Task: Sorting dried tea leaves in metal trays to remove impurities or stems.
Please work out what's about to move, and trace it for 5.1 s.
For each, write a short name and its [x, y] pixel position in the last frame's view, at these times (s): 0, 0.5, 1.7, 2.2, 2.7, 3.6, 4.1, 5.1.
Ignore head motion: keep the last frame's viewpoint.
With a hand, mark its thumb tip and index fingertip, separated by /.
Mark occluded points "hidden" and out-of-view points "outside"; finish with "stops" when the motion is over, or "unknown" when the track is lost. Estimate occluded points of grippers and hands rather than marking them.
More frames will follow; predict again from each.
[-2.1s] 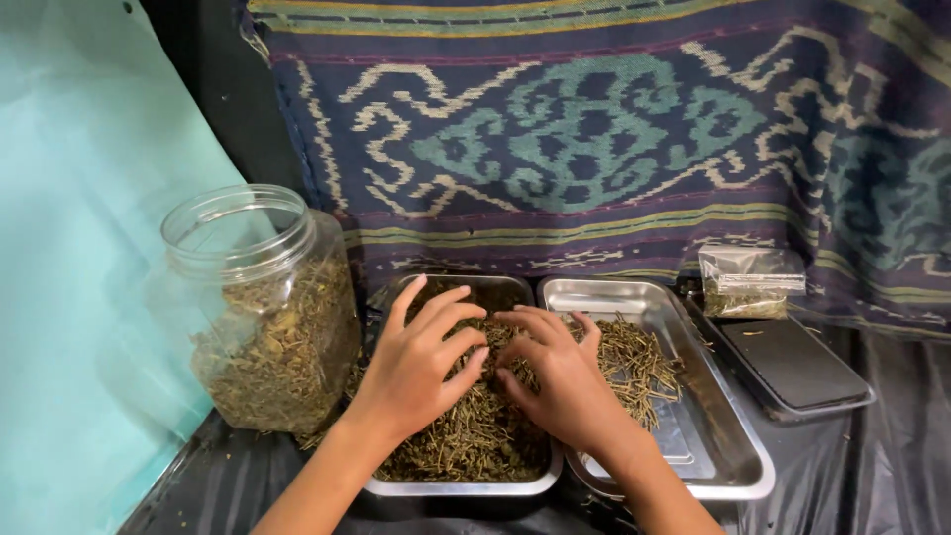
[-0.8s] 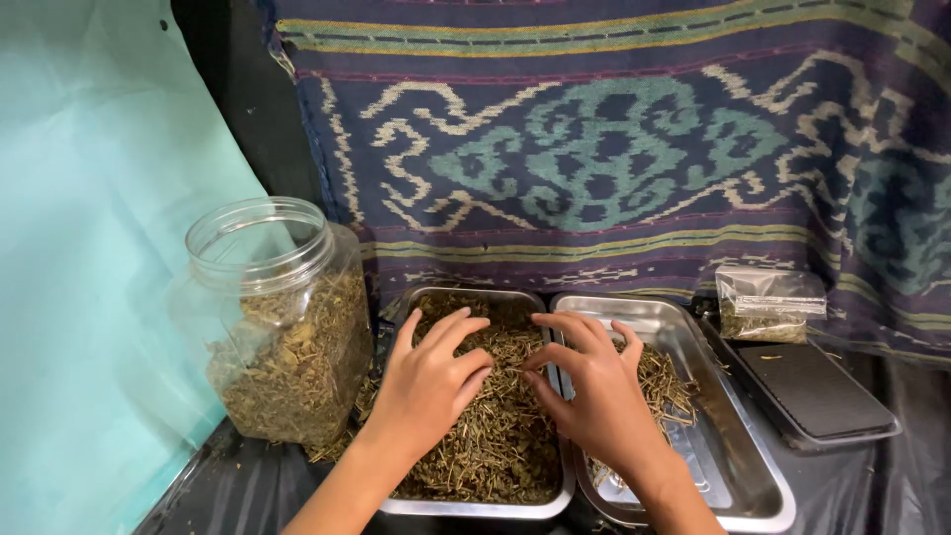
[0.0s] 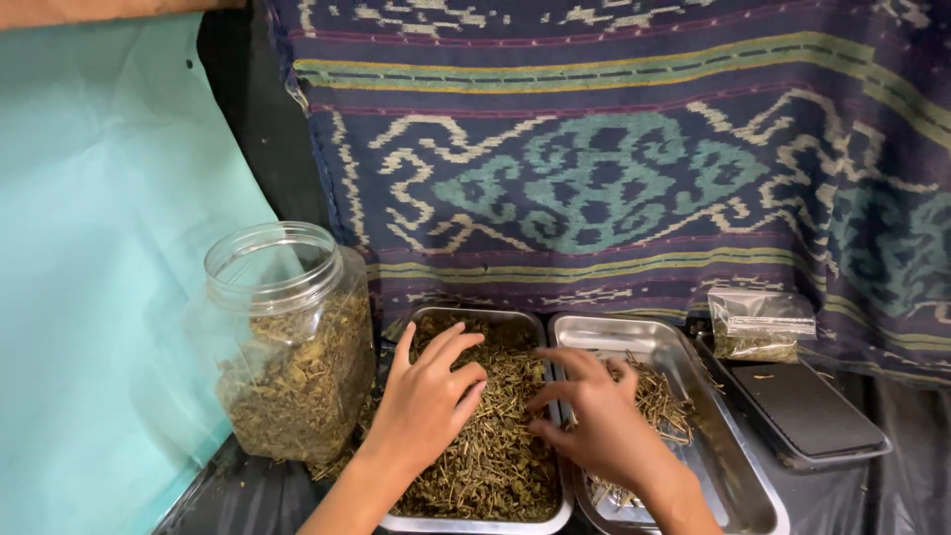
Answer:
left hand: [483, 388]/[482, 385] [497, 399]/[498, 391] [488, 415]/[477, 408] [491, 406]/[484, 391] [499, 397]/[496, 390] [473, 410]/[464, 411] [479, 410]/[477, 409] [481, 430]/[470, 432]
right hand: [532, 432]/[530, 419] [527, 418]/[526, 418] [538, 398]/[540, 385] [528, 401]/[527, 386] [547, 382]/[545, 378] [555, 377]/[557, 374] [542, 390]/[541, 377] [506, 433]/[506, 418]

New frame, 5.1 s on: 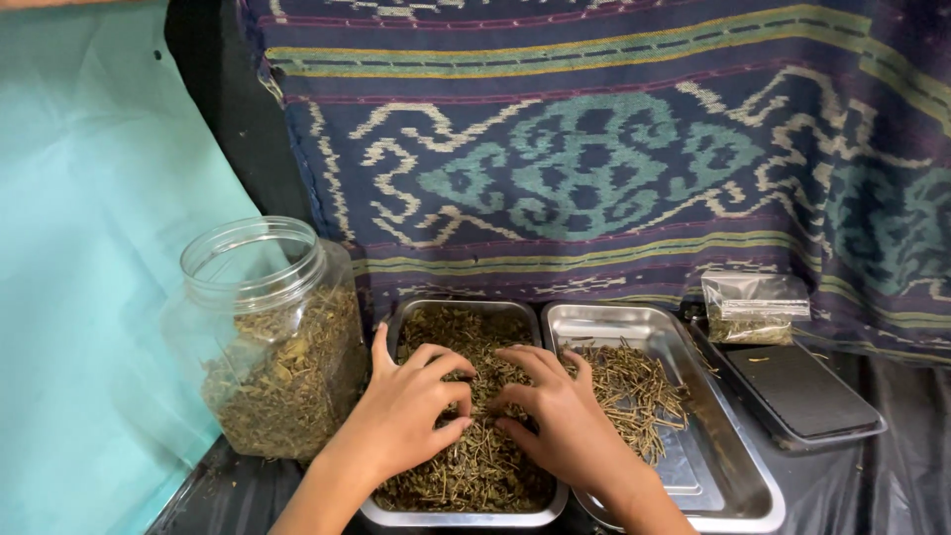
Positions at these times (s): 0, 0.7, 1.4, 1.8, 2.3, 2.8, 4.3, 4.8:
left hand: [472, 423]/[461, 426] [488, 428]/[479, 427] [501, 401]/[498, 399] [490, 383]/[490, 383] [489, 385]/[487, 384] [482, 383]/[486, 378] [477, 395]/[477, 390] [490, 401]/[489, 384]
right hand: [498, 426]/[497, 411] [564, 374]/[563, 369] [496, 407]/[495, 399] [517, 398]/[510, 391] [512, 392]/[508, 376] [558, 366]/[559, 361] [512, 425]/[518, 408] [512, 404]/[508, 402]

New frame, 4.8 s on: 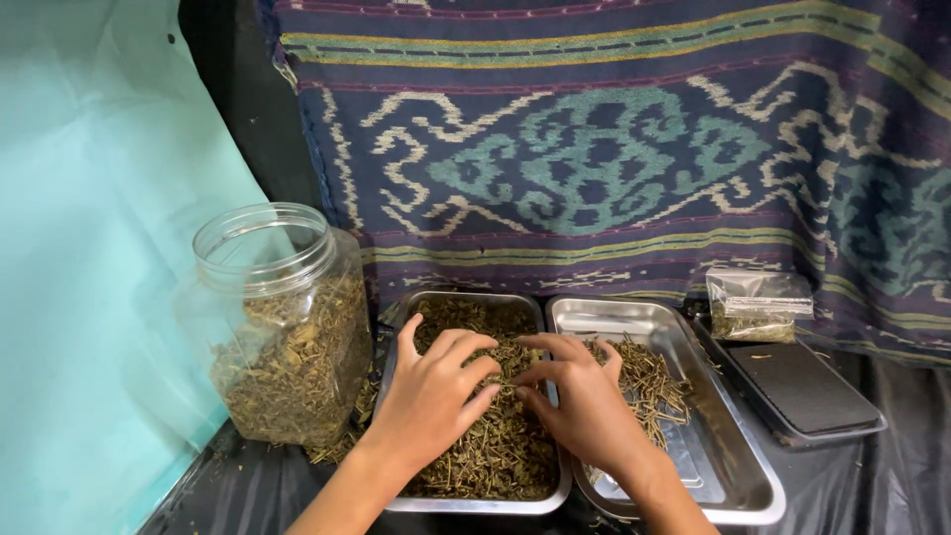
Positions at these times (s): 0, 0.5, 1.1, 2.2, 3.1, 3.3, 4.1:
thin dried tea stem: hidden hidden hidden hidden [505, 385] [506, 385] [602, 335]
left hand: [496, 391]/[496, 374] [495, 389]/[495, 383] [499, 391]/[496, 384] [490, 382]/[489, 377] [495, 392]/[497, 379] [496, 392]/[496, 382] [472, 367]/[471, 366]
right hand: [518, 394]/[513, 393] [553, 373]/[545, 363] [514, 389]/[511, 385] [588, 366]/[593, 363] [516, 394]/[513, 393] [514, 393]/[516, 391] [604, 337]/[604, 339]

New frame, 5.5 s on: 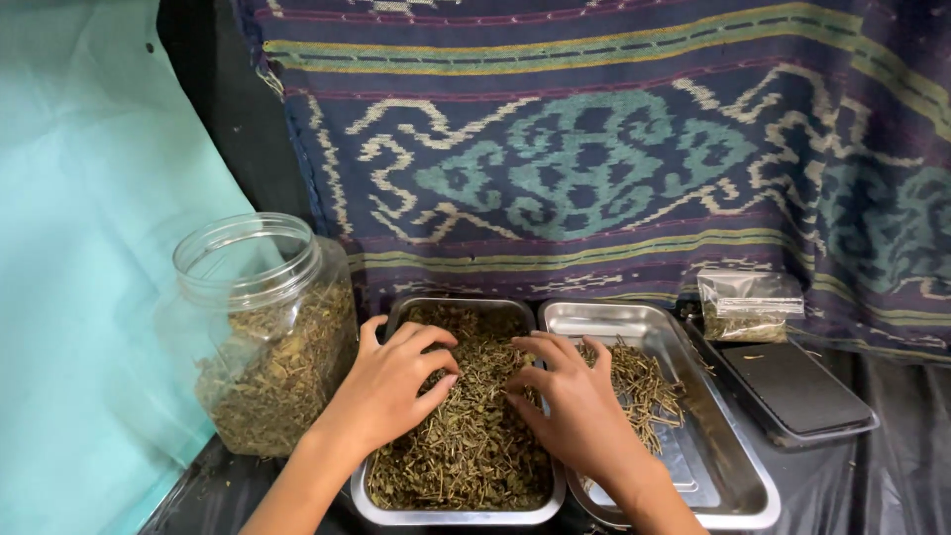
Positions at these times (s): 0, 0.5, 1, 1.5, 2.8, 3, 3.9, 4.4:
left hand: [455, 377]/[455, 377] [468, 389]/[461, 381] [496, 398]/[499, 382] [420, 293]/[424, 289] [488, 368]/[494, 354] [501, 389]/[509, 356] [495, 381]/[500, 371] [495, 386]/[509, 371]
right hand: [511, 400]/[512, 396] [502, 432]/[493, 412] [499, 399]/[507, 398] [505, 382]/[510, 378] [502, 403]/[498, 387] [513, 383]/[508, 372] stops

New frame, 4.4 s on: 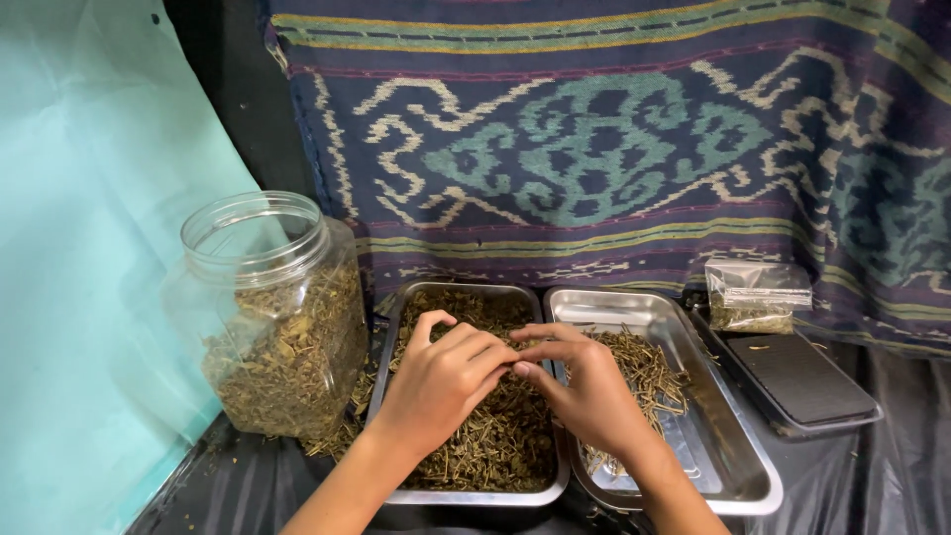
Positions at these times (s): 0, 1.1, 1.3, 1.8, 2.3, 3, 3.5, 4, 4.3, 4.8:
small dried tea leaf: [516, 360] [512, 356] [516, 351] [512, 357] [406, 243] hidden hidden hidden hidden hidden
left hand: [500, 370]/[514, 355] [509, 370]/[509, 348] [520, 380]/[515, 344] [514, 370]/[507, 358] [398, 240]/[398, 233] [452, 273]/[459, 254] [503, 369]/[508, 354] [513, 371]/[516, 364] [515, 381]/[515, 366] [490, 360]/[493, 346]
right hand: [516, 369]/[507, 360] [518, 362]/[514, 353] [519, 356]/[517, 348] [516, 358]/[510, 357] [524, 354]/[519, 349] [496, 398]/[471, 375] [510, 384]/[506, 370] [516, 369]/[508, 369] [515, 370]/[514, 370] [505, 401]/[489, 375]

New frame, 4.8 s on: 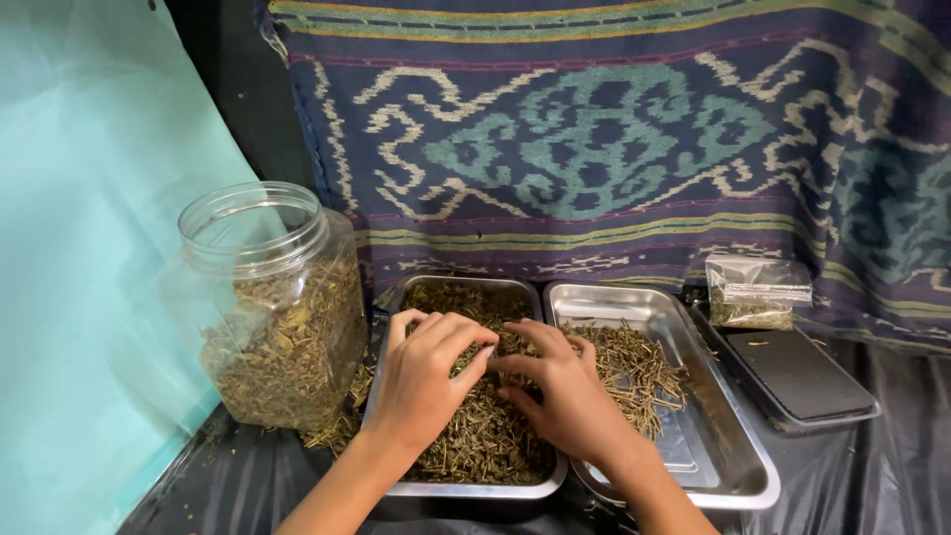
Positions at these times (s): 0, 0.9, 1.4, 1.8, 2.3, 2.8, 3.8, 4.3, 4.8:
small dried tea leaf: hidden [509, 350] [499, 351] [382, 231] hidden hidden hidden hidden hidden
left hand: [489, 353]/[492, 339] [512, 375]/[508, 340] [495, 360]/[499, 344] [371, 230]/[379, 238] [301, 218]/[313, 214] [473, 383]/[469, 381] [476, 352]/[470, 355] [463, 346]/[457, 347] [459, 350]/[451, 349]
right hand: [504, 394]/[488, 368] [514, 354]/[510, 349] [517, 358]/[515, 354] [515, 389]/[513, 371] [509, 392]/[506, 370] [511, 393]/[511, 370] [555, 347]/[551, 339] [502, 396]/[507, 376] [518, 374]/[508, 367]

